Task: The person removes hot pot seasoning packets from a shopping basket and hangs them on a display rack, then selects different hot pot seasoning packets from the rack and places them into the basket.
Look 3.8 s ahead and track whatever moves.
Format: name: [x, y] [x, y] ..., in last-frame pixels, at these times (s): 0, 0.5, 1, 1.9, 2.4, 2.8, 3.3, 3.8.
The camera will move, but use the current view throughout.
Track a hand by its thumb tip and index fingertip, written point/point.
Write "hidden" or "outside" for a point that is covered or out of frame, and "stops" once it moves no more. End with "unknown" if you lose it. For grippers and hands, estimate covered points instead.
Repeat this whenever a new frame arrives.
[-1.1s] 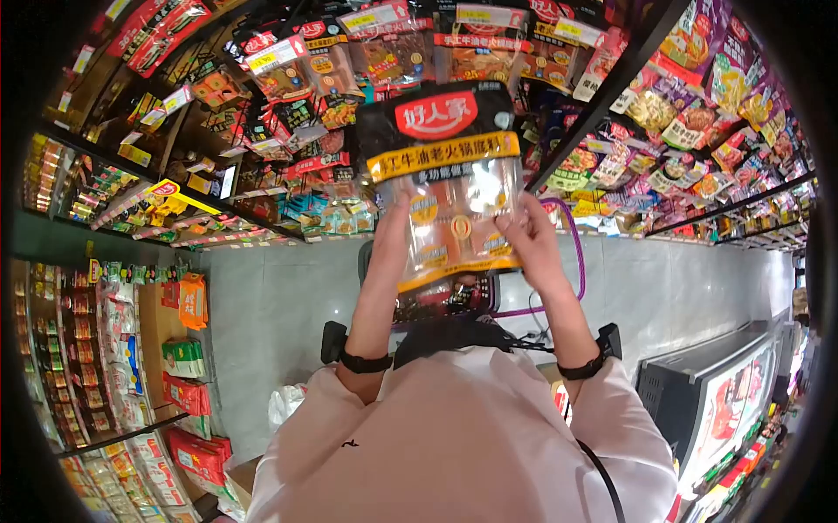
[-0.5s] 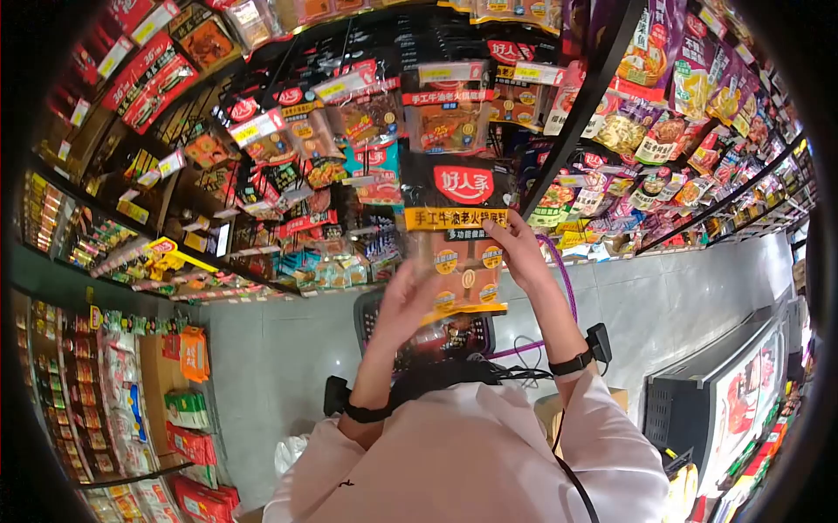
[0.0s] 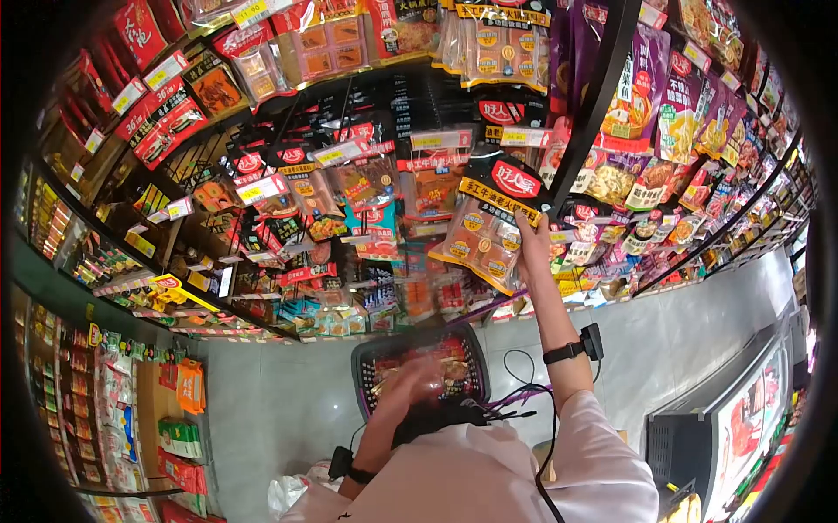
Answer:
black and yellow hot pot seasoning packet: [492, 218] [495, 180] [490, 176] [501, 180] [506, 164] [512, 150] [512, 158] [512, 158]
left hand: [422, 371]/[432, 368] [407, 374]/[416, 375] [402, 369]/[412, 371] [401, 367]/[411, 368] [406, 370]/[416, 372] [405, 374]/[414, 373] [416, 382]/[424, 379] [383, 411]/[391, 413]
right hand: [520, 214]/[527, 206] [523, 177]/[528, 169] [521, 166]/[520, 160] [524, 170]/[528, 166] [522, 143]/[527, 140] [523, 149]/[538, 142] [516, 168]/[545, 153] [486, 233]/[497, 212]

